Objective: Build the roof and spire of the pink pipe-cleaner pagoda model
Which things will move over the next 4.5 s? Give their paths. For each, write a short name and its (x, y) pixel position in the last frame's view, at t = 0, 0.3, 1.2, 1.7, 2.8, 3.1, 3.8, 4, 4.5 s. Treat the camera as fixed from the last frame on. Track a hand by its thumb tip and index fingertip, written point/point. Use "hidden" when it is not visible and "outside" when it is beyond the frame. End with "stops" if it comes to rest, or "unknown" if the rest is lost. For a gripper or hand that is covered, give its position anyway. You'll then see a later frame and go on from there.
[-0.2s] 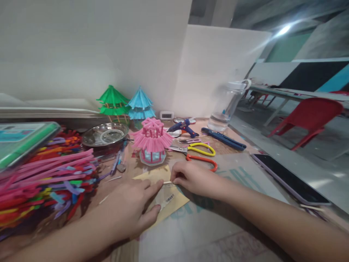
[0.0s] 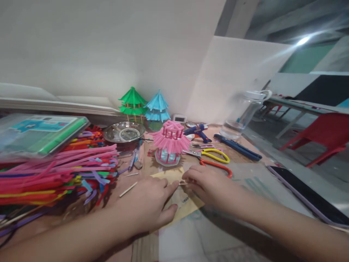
purple pen: (133, 161) (133, 161) (158, 153) (187, 144) (225, 150) (233, 149) (219, 173) (225, 174) (226, 174)
right hand: (189, 184)/(184, 187) (150, 181)/(147, 179) (126, 168)/(126, 170) (178, 148)/(170, 148) (231, 116)/(237, 144) (247, 106)/(231, 141) (199, 168)/(198, 170) (198, 171)/(207, 175) (198, 172)/(209, 177)

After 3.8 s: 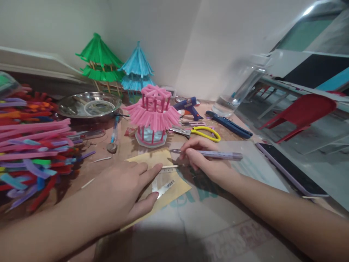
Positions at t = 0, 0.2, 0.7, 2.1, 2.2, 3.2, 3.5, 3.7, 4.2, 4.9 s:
purple pen: (207, 154) (213, 155) (213, 155) (217, 158) (211, 163) (207, 163) (207, 163) (207, 163) (207, 163) (216, 159)
left hand: (154, 190)/(160, 169) (154, 190)/(160, 168) (154, 190)/(160, 170) (154, 189)/(161, 169) (153, 189)/(161, 169) (154, 190)/(161, 168) (154, 190)/(161, 168) (155, 189)/(161, 169) (154, 190)/(161, 169) (152, 186)/(158, 160)
right hand: (183, 150)/(183, 153) (182, 153)/(193, 158) (183, 155)/(195, 161) (182, 156)/(191, 161) (178, 159)/(184, 162) (175, 162)/(183, 166) (175, 162)/(184, 167) (176, 162)/(183, 167) (175, 162)/(183, 166) (188, 144)/(190, 139)

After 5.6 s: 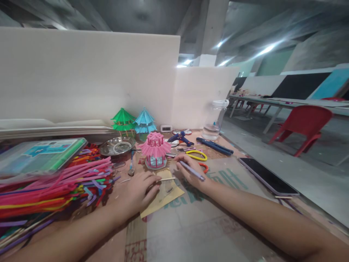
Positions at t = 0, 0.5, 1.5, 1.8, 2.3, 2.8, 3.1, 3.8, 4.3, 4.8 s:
short wooden stick: (167, 179) (167, 179) (170, 168) (168, 164) (152, 129) (154, 128) (153, 129) (155, 126) (169, 160) (167, 185)
purple pen: (190, 170) (190, 173) (172, 162) (172, 162) (172, 162) (172, 162) (172, 162) (172, 162) (172, 162) (176, 166)
left hand: (157, 186)/(161, 182) (162, 194)/(161, 178) (167, 175)/(167, 180) (167, 172)/(166, 179) (154, 139)/(149, 126) (156, 144)/(155, 130) (156, 141)/(153, 129) (154, 134)/(151, 127) (162, 163)/(161, 170) (163, 186)/(163, 187)
right hand: (177, 163)/(175, 162) (176, 166)/(174, 165) (174, 159)/(168, 162) (167, 156)/(169, 160) (153, 121)/(152, 124) (155, 121)/(153, 125) (154, 122)/(153, 125) (155, 116)/(156, 120) (172, 151)/(175, 156) (181, 164)/(181, 166)

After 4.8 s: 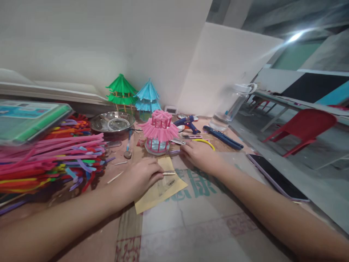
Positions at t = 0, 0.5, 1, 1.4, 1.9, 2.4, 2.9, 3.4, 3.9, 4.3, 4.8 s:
short wooden stick: (168, 174) (169, 175) (169, 174) (183, 201) (179, 195) (172, 176) (169, 175) (169, 175) (169, 175) (167, 175) (173, 175)
purple pen: (178, 153) (199, 174) (218, 152) (151, 161) (122, 155) (186, 183) (180, 193) (180, 193) (180, 193) (177, 193) (190, 160)
left hand: (163, 174)/(163, 175) (162, 175)/(165, 177) (162, 173)/(161, 176) (169, 196)/(177, 195) (168, 195)/(167, 192) (165, 180)/(165, 183) (163, 180)/(162, 184) (165, 176)/(162, 183) (165, 177)/(163, 182) (165, 176)/(165, 181) (166, 178)/(167, 181)
right hand: (185, 152)/(184, 154) (178, 167)/(175, 166) (201, 143)/(189, 146) (161, 166)/(146, 158) (131, 160)/(126, 153) (180, 175)/(173, 168) (177, 181)/(170, 176) (177, 180)/(170, 175) (175, 181)/(169, 176) (175, 180)/(169, 176) (187, 158)/(179, 151)

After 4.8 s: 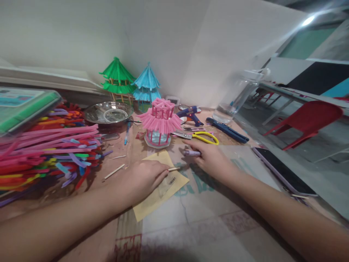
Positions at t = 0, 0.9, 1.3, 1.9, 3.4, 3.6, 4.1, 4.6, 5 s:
purple pen: (192, 154) (199, 173) (200, 174) (195, 177) (208, 171) (207, 171) (206, 171) stops
left hand: (167, 173)/(167, 176) (172, 178)/(165, 179) (170, 175)/(166, 176) (162, 174)/(162, 178) (161, 173)/(161, 176) (162, 173)/(161, 176) (162, 173)/(161, 176) (158, 173)/(160, 177) (158, 173)/(159, 177)
right hand: (189, 151)/(180, 144) (178, 166)/(179, 164) (179, 166)/(180, 166) (177, 167)/(178, 167) (177, 166)/(187, 170) (177, 166)/(187, 170) (177, 166)/(186, 170) stops

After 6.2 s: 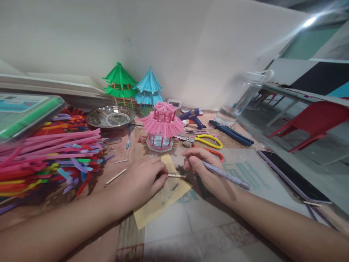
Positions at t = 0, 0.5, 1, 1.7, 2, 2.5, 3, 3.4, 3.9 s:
short wooden stick: (175, 176) (179, 165) (175, 173) (178, 176) (173, 175) (172, 175) (174, 175) (173, 175) (179, 177)
purple pen: (218, 172) (223, 178) (192, 151) (193, 157) (192, 182) (186, 178) (188, 178) (185, 178) (191, 154)
left hand: (164, 174)/(165, 178) (167, 168)/(170, 171) (165, 172)/(166, 176) (168, 174)/(169, 179) (171, 174)/(169, 180) (172, 174)/(170, 180) (172, 173)/(172, 179) (171, 172)/(170, 179) (166, 174)/(168, 178)
right hand: (188, 156)/(184, 155) (188, 155)/(190, 165) (190, 144)/(180, 139) (191, 156)/(183, 154) (181, 173)/(174, 175) (186, 173)/(177, 177) (189, 174)/(179, 179) (188, 173)/(177, 176) (188, 157)/(180, 157)

